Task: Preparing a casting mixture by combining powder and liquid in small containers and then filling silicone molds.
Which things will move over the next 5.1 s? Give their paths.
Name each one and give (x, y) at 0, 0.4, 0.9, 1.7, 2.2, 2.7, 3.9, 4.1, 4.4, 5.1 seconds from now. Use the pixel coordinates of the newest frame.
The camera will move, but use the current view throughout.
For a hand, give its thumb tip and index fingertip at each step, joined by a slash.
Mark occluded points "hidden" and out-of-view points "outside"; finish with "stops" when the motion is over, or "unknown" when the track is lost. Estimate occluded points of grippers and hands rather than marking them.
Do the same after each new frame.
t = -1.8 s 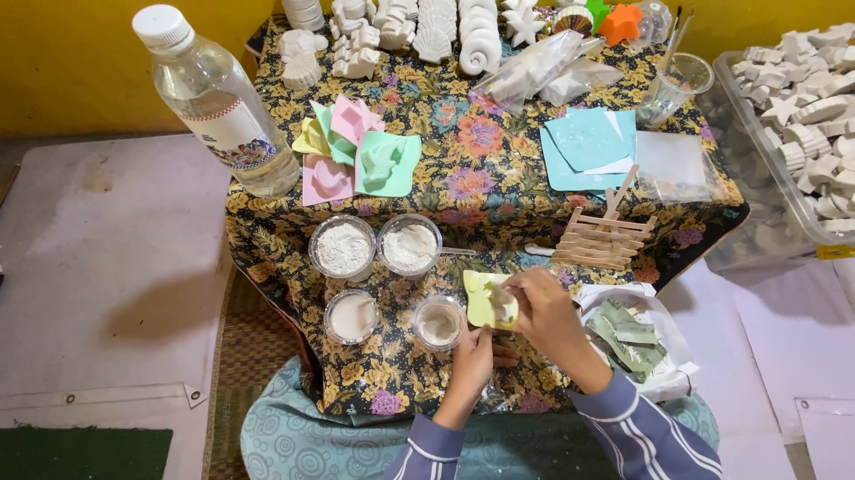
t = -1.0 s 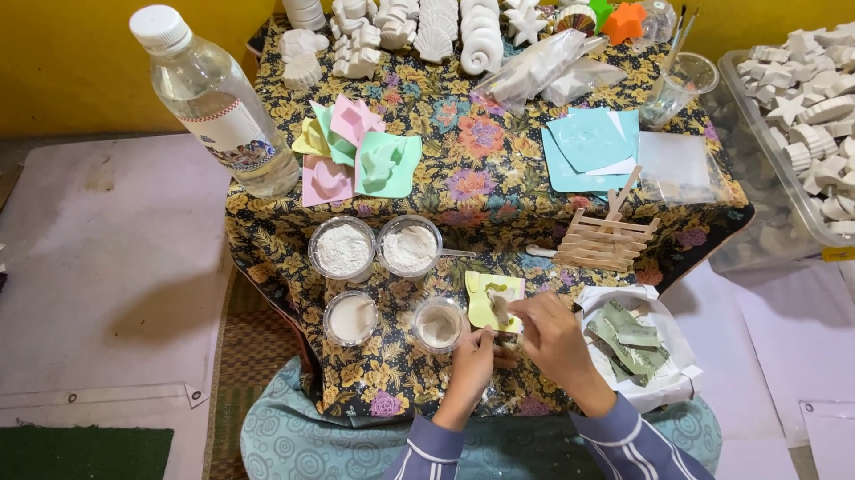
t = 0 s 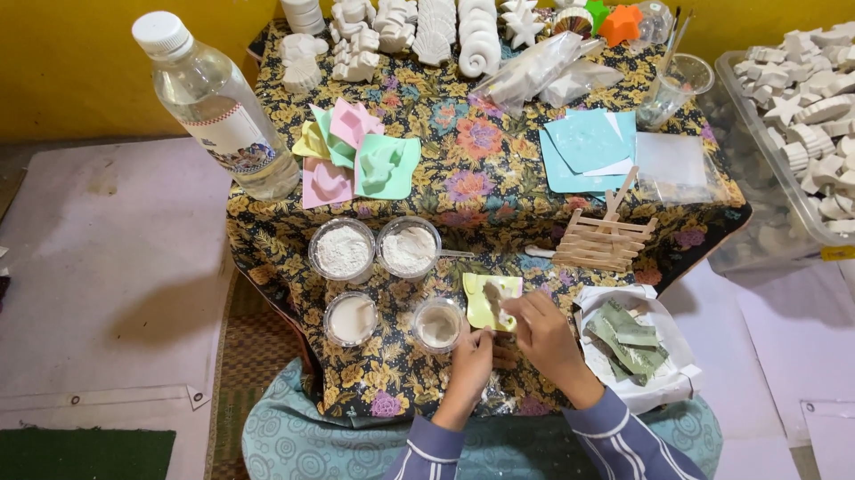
clear plastic spoon coated in plaster: (506, 311) (532, 299) (450, 353) (517, 311) (508, 295) (509, 298) (529, 287) (519, 294) (516, 286) (511, 292)
small clear cup of beige plaster mixture: (438, 324) (438, 324) (443, 346) (432, 318) stops
left hand: (489, 329)/(502, 332) (442, 358)/(409, 349) (467, 352)/(448, 318) (454, 339)/(418, 292) (488, 351)/(470, 330) (473, 325)/(478, 319) stops
right hand: (520, 318)/(506, 306) (562, 304)/(558, 300) (479, 370)/(456, 366) (555, 315)/(548, 310) (525, 307)/(514, 295) (523, 300)/(511, 300) (542, 286)/(530, 288) (530, 292)/(516, 293) stops

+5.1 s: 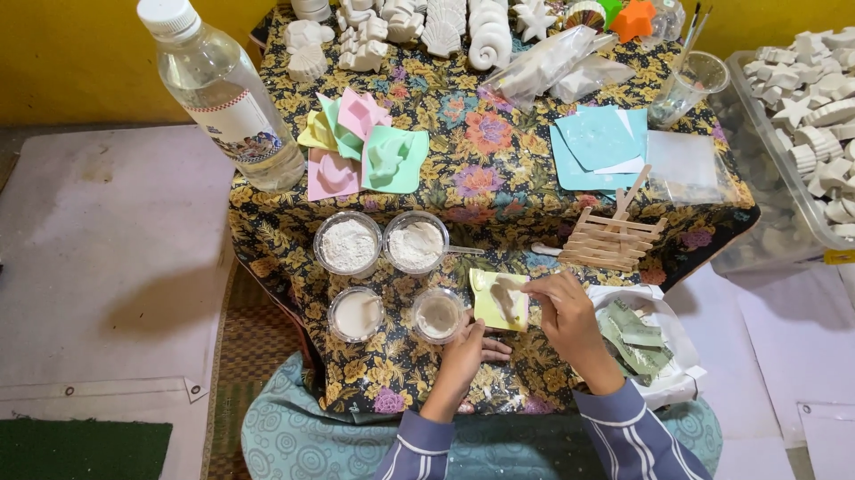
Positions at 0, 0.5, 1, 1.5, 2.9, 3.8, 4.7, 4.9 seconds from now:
clear plastic spoon coated in plaster: (520, 289) (512, 295) (518, 288) (519, 290) (529, 324) (524, 323) stops
right hand: (537, 285)/(520, 290) (531, 295)/(520, 292) (543, 289)/(528, 288) (547, 291)/(528, 291) (555, 343)/(537, 334) (546, 313)/(534, 327) stops

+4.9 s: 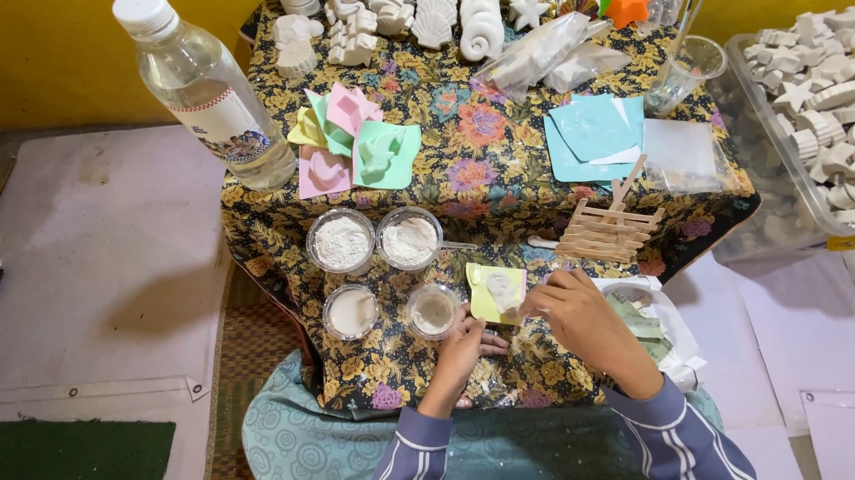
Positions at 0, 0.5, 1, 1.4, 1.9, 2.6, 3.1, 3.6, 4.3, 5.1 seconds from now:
clear plastic spoon coated in plaster: (517, 312) (521, 311) (522, 309) (521, 320) (519, 316) (526, 294) (518, 307) (539, 285) (531, 292) (543, 281)
right hand: (538, 300)/(528, 314) (537, 301)/(530, 314) (544, 298)/(532, 308) (545, 313)/(534, 325) (542, 306)/(530, 316) (552, 295)/(531, 302) (540, 312)/(513, 315) (560, 291)/(546, 289) (549, 289)/(536, 291) (564, 273)/(550, 291)

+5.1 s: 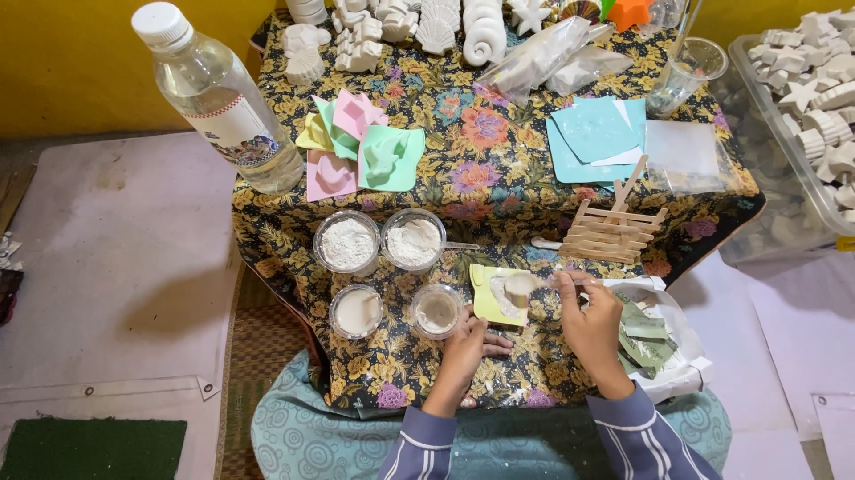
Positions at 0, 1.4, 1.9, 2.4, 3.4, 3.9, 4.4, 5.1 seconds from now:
clear plastic spoon coated in plaster: (545, 281) (545, 317) (524, 347) (552, 307) (536, 336) (553, 290) (561, 336) (467, 337)
right hand: (566, 273)/(552, 291) (562, 335)/(551, 323) (521, 379)/(519, 362) (566, 322)/(564, 312) (559, 368)/(544, 353) (576, 298)/(562, 293) (581, 346)/(573, 338) (485, 362)/(473, 353)

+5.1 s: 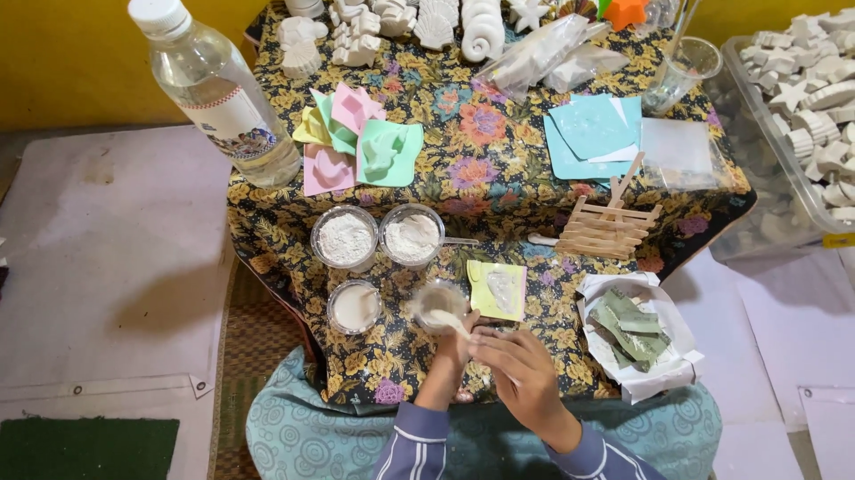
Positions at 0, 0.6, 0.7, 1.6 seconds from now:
clear plastic spoon coated in plaster: (464, 332) (538, 293) (548, 286) (505, 299)
right hand: (482, 357)/(470, 348) (562, 306)/(559, 294) (563, 299)/(564, 288) (524, 313)/(510, 301)

